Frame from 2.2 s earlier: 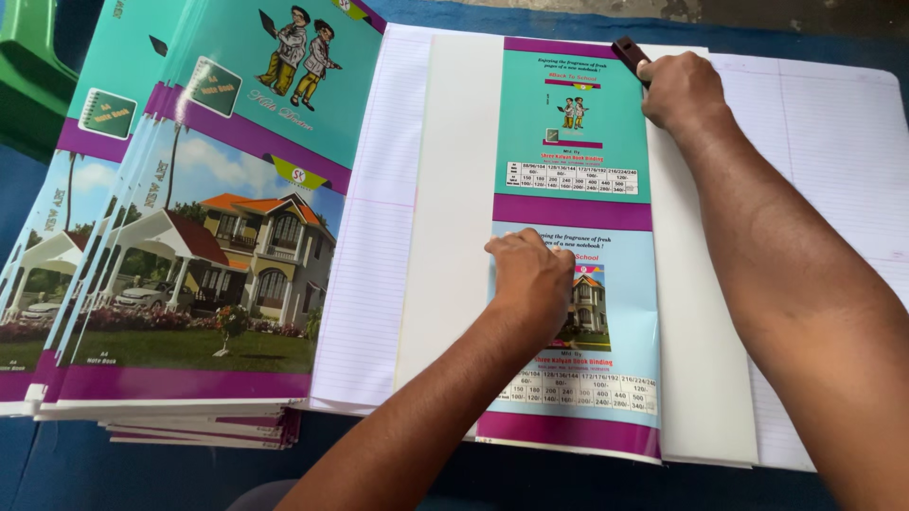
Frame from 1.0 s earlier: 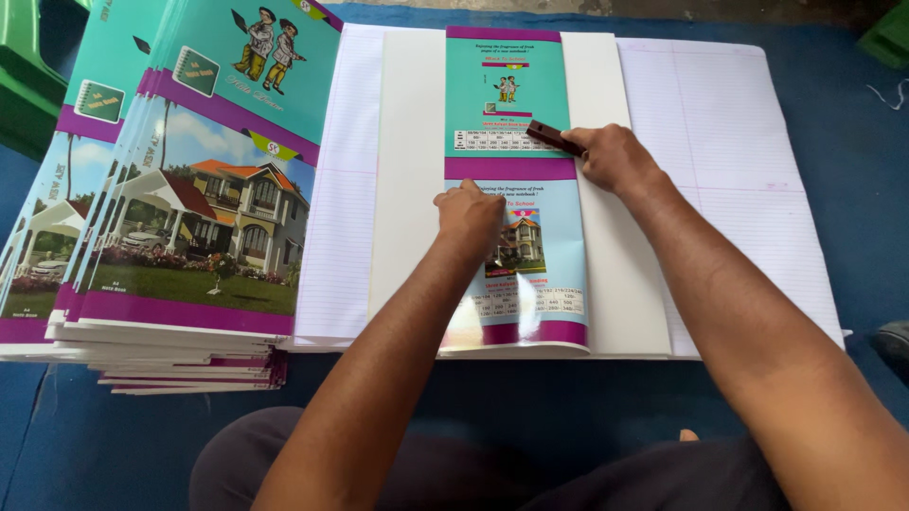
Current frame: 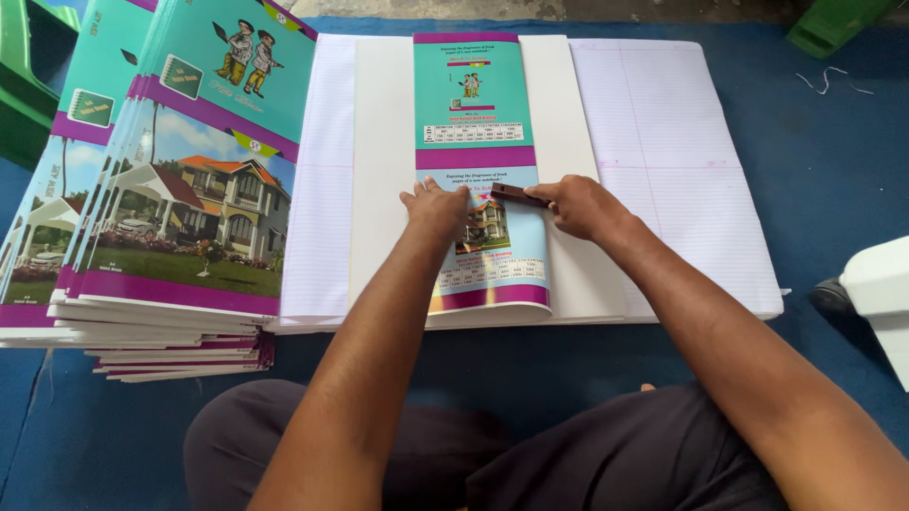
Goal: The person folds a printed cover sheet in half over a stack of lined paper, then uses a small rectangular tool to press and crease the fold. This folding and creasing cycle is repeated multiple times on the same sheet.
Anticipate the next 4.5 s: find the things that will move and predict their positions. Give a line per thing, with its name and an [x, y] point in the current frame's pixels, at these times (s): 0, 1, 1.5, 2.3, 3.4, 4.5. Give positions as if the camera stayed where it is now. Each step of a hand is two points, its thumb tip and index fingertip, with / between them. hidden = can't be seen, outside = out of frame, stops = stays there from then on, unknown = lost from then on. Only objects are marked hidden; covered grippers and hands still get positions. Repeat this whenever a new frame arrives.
dark brown rectangular creasing tool: [524, 197] [526, 265] [529, 306] [535, 325] [668, 225] [686, 256]
left hand: [464, 223]/[465, 185] [458, 216]/[458, 185] [450, 226]/[457, 188] [452, 234]/[451, 208] [551, 243]/[512, 217] [551, 244]/[533, 225]
right hand: [554, 206]/[526, 190] [560, 269]/[531, 255] [563, 307]/[537, 289] [565, 324]/[538, 294] [679, 246]/[689, 210] [575, 261]/[607, 230]

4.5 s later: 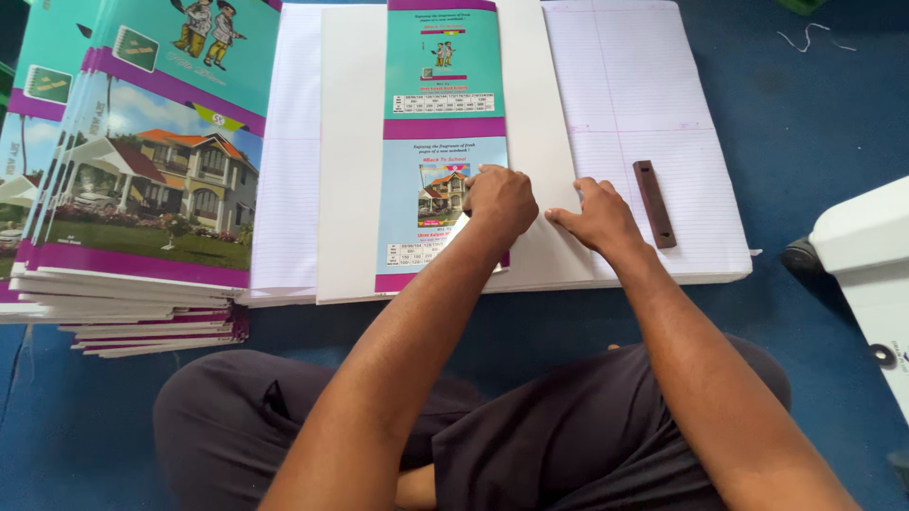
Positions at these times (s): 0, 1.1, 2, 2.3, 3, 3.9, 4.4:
teal and purple printed cover sheet: [445, 133] [378, 109] [207, 130] [187, 111] [176, 117] [185, 116] [185, 116]
left hand: [523, 200]/[506, 183] [385, 121]/[375, 61] [201, 125]/[159, 87] [143, 124]/[127, 73] [142, 162]/[116, 137] [364, 222]/[332, 200] [365, 225]/[329, 197]
right hand: [547, 218]/[581, 188] [552, 221]/[586, 187] [555, 223]/[590, 190] [556, 224]/[592, 190] [550, 225]/[572, 216] [553, 228]/[582, 196] [550, 223]/[581, 181]

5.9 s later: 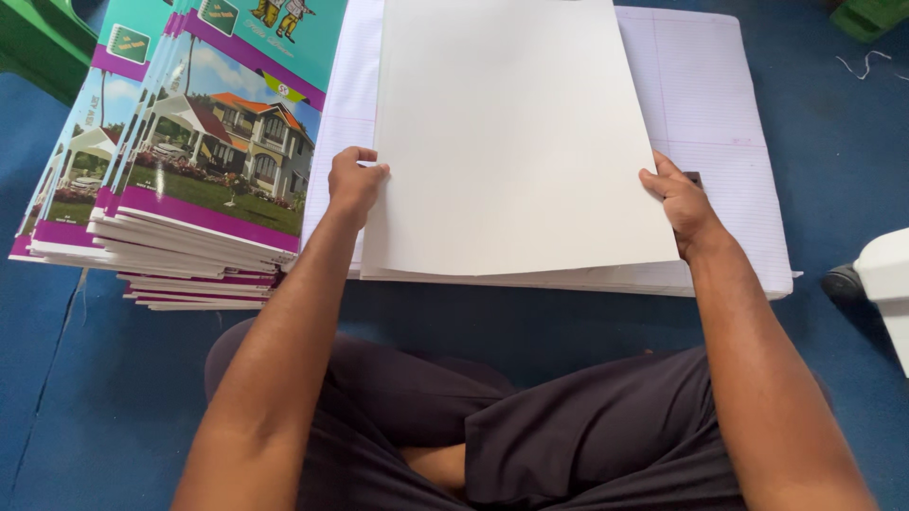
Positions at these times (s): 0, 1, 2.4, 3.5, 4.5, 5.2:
teal and purple printed cover sheet: [514, 116] [571, 125] [586, 103] [531, 96] [521, 107] [522, 115]
left hand: [388, 167]/[377, 158] [458, 185]/[445, 169] [489, 174]/[484, 177] [490, 142]/[485, 156] [467, 162]/[456, 167] [454, 170]/[446, 163]
right hand: [642, 172]/[634, 151] [704, 140]/[676, 109] [570, 173]/[579, 141] [504, 178]/[513, 143] [527, 140]/[556, 95] [521, 146]/[549, 101]

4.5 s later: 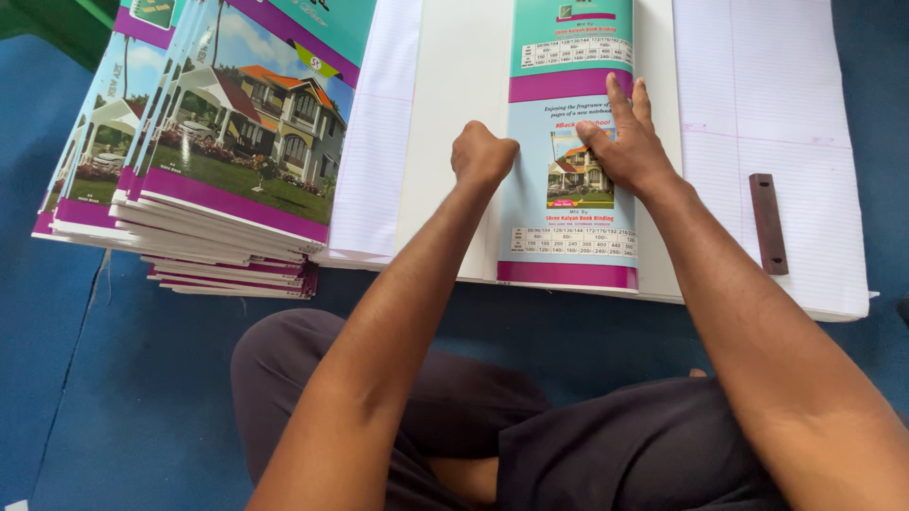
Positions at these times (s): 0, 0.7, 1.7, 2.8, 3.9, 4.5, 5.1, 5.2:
teal and purple printed cover sheet: [571, 88] [570, 97] [566, 103] [567, 105] [568, 117] stops
left hand: [507, 148]/[495, 152] [493, 157]/[484, 148] [491, 159]/[487, 151] [542, 187]/[532, 134] [539, 189]/[541, 118] stops
right hand: [579, 126]/[614, 76] [571, 133]/[606, 81] [562, 139]/[597, 90] [592, 127]/[609, 77] [584, 135]/[610, 88] [608, 112]/[609, 94] [714, 151]/[729, 154] [735, 168]/[749, 173]

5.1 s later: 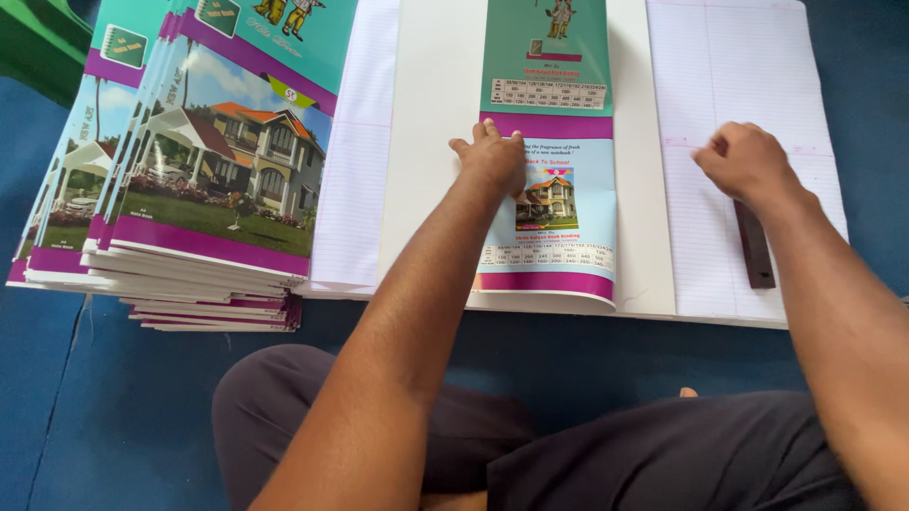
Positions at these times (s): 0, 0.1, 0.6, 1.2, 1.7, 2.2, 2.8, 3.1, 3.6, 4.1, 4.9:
dark brown rectangular creasing tool: [753, 240] [753, 240] [758, 240] [738, 202] [602, 168] [593, 129] [585, 59] [582, 27] outside outside [575, 74]
left hand: [519, 201]/[516, 133] [519, 200]/[515, 133] [517, 196]/[518, 132] [523, 202]/[520, 131] [518, 200]/[517, 132] [516, 191]/[515, 136] [520, 197]/[516, 131] [523, 184]/[517, 129] [523, 182]/[516, 130] [525, 178]/[514, 132] [515, 176]/[515, 129]
right hand: [696, 155]/[712, 157] [719, 171]/[734, 176] [742, 210]/[768, 225] [736, 214]/[753, 190] [634, 183]/[608, 155] [624, 142]/[599, 135] [621, 77]/[597, 73] [604, 45]/[598, 48] [612, 13]/[602, 7] [616, 25]/[608, 1] [609, 102]/[587, 74]

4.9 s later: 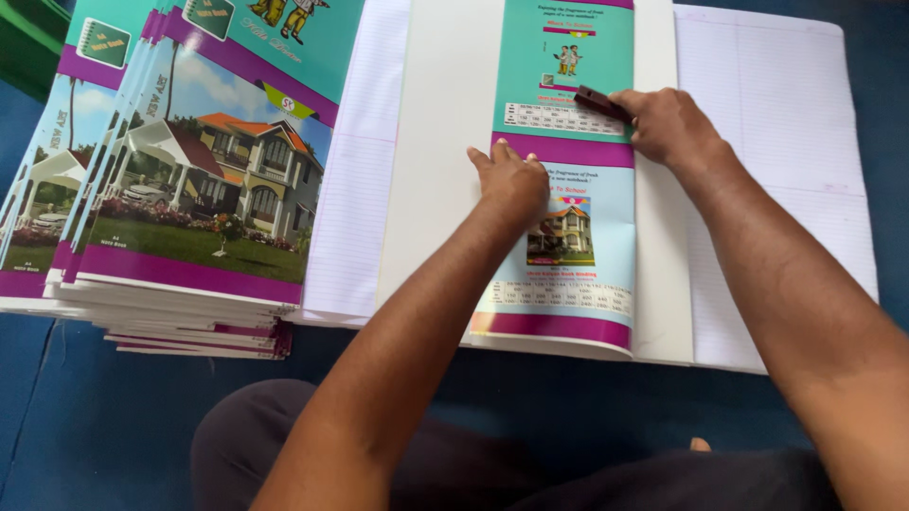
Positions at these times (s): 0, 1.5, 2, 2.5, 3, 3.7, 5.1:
dark brown rectangular creasing tool: [605, 105] [598, 279] [594, 323] [592, 350] [599, 343] [742, 278] [762, 284]
left hand: [529, 202]/[531, 150] [524, 209]/[523, 154] [533, 211]/[523, 167] [528, 219]/[524, 201] [533, 228]/[529, 213] [630, 289]/[591, 224] [614, 229]/[619, 226]
right hand: [633, 127]/[611, 95] [640, 291]/[604, 266] [631, 326]/[602, 311] [629, 351]/[597, 328] [644, 359]/[612, 309] [750, 295]/[771, 255] [655, 278]/[685, 255]

